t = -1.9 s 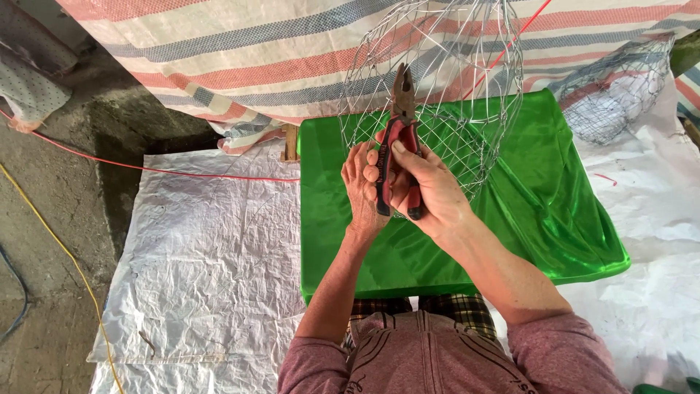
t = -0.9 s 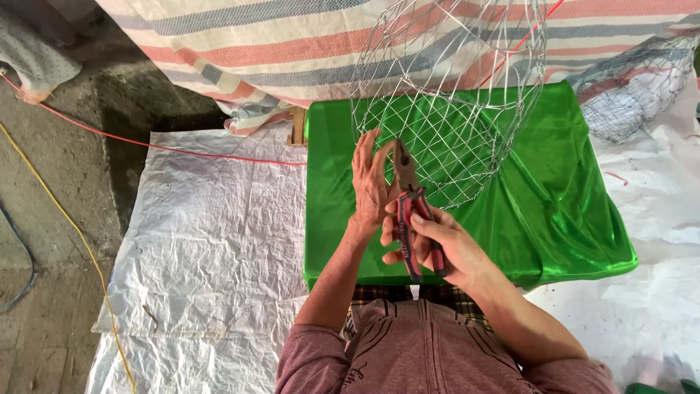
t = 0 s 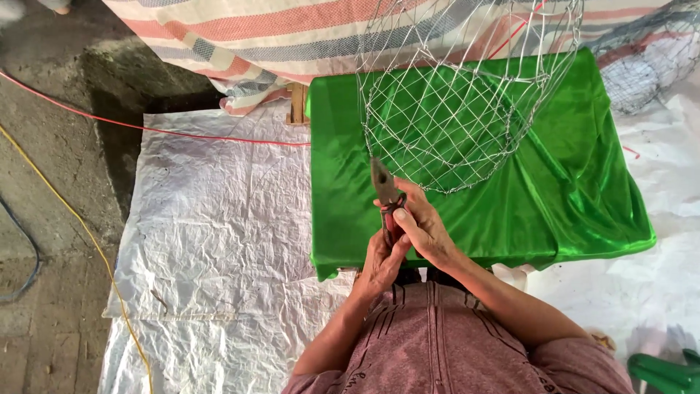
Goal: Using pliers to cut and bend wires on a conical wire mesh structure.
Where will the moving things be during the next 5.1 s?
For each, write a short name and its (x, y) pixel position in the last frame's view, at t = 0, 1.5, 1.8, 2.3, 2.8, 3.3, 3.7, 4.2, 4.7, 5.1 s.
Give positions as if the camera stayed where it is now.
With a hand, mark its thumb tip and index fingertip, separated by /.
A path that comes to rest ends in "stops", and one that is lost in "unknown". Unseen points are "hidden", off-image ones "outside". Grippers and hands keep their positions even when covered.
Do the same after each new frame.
red and black pliers: (389, 205) (388, 161) (384, 159) (384, 155) (389, 168) (377, 172) (384, 166) (384, 154) (384, 150) (384, 147)
conical wire mesh basket: (462, 79) (483, 80) (481, 80) stops
left hand: (410, 235)/(407, 251) (372, 186)/(400, 175) (369, 183)/(397, 170) (366, 177)/(397, 166) (384, 199)/(399, 189) (377, 200)/(382, 193) (374, 193)/(388, 184) (379, 184)/(386, 174) (378, 182)/(388, 172) (378, 178)/(386, 168)
right hand: (394, 212)/(374, 203) (555, 50)/outside (552, 50)/outside (551, 47)/outside (550, 54)/outside (546, 48)/outside stops

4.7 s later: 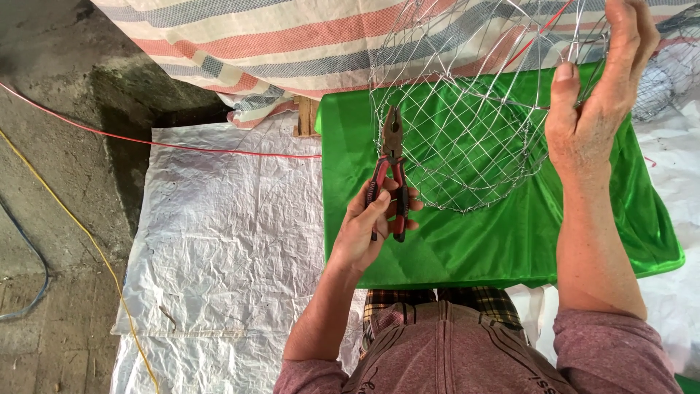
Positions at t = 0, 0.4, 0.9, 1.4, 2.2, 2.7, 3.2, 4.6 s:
red and black pliers: (390, 163) (391, 160) (391, 159) (396, 155) (397, 147) (355, 172) (359, 149) (359, 132)
left hand: (385, 196)/(395, 184) (385, 192)/(393, 181) (387, 191)/(393, 182) (386, 186)/(399, 176) (390, 182)/(401, 167) (349, 199)/(362, 189) (347, 172)/(361, 167) (347, 148)/(357, 149)

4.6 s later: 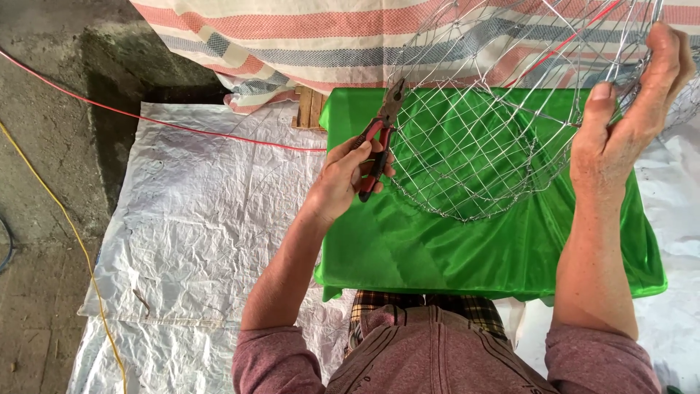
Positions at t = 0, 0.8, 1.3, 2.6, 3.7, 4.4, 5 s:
left hand: (367, 145)/(376, 148) (378, 150)/(387, 151) (359, 142)/(376, 142) (374, 139)/(382, 145) (369, 136)/(378, 143) (361, 134)/(380, 140) (347, 143)/(363, 150)

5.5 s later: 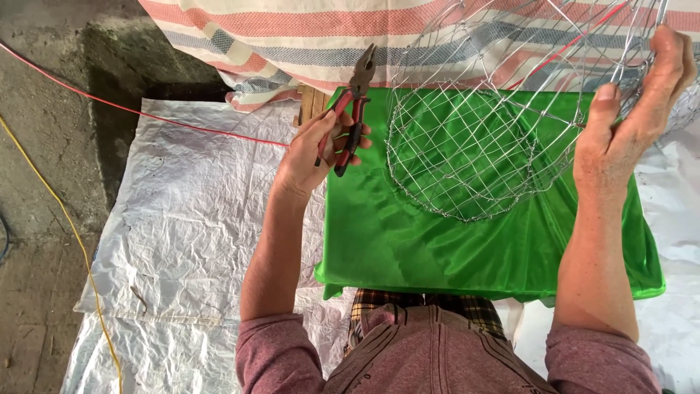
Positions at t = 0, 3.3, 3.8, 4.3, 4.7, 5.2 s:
red and black pliers: (352, 102) (439, 212) (434, 201) (427, 202) (428, 198) (433, 196)
conical wire mesh basket: (513, 100) hidden hidden (493, 97) (488, 96) (494, 98)
left hand: (329, 113)/(347, 121) (422, 235)/(435, 247) (417, 222)/(434, 234) (412, 224)/(428, 240) (413, 221)/(425, 232) (416, 217)/(431, 229)

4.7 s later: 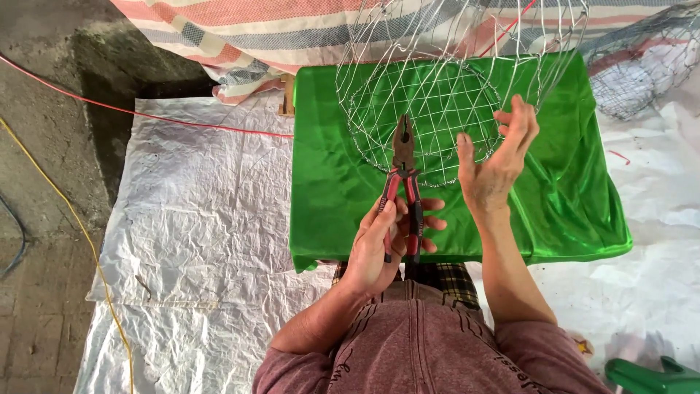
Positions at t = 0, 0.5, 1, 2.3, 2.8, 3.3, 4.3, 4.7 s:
red and black pliers: (402, 178) (406, 176) (406, 175) (393, 170) (393, 171) (391, 173) (386, 179) (380, 177)
left hand: (388, 203)/(401, 213) (390, 198)/(406, 209) (391, 197)/(405, 207) (370, 188)/(390, 200) (384, 195)/(394, 203) (381, 195)/(393, 201) (370, 199)/(385, 206) (366, 198)/(380, 206)
right hand: (458, 133)/(515, 95) (461, 133)/(489, 105) (459, 135)/(478, 125) (476, 132)/(475, 131) stops

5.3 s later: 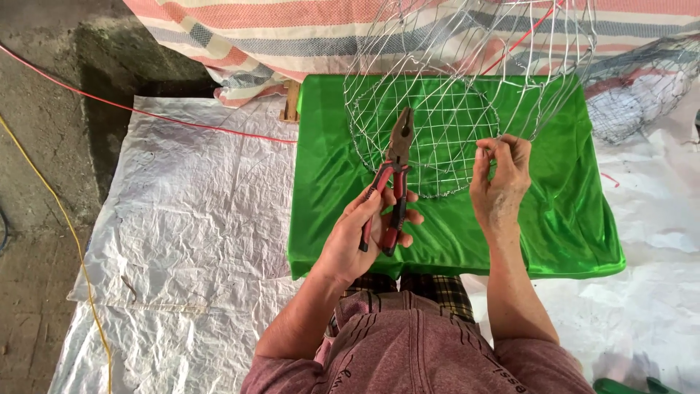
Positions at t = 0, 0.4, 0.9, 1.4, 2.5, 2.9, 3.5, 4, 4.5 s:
red and black pliers: (394, 171) (411, 166) (413, 168) (407, 164) (408, 148) (407, 157) (414, 162) (421, 151) (420, 148)
left hand: (375, 194)/(391, 203) (388, 189)/(405, 200) (387, 192)/(406, 203) (381, 189)/(406, 192) (383, 170)/(408, 172) (383, 179)/(406, 183) (387, 188)/(412, 196) (395, 171)/(420, 181) (394, 167)/(413, 179)
right hand: (483, 147)/(476, 146) (482, 148)/(476, 145) (483, 147)/(477, 145) (483, 148)/(477, 146) (482, 147)/(477, 145) (482, 145)/(477, 144) (470, 166)/(472, 147) (454, 166)/(443, 152) (438, 164)/(417, 164)

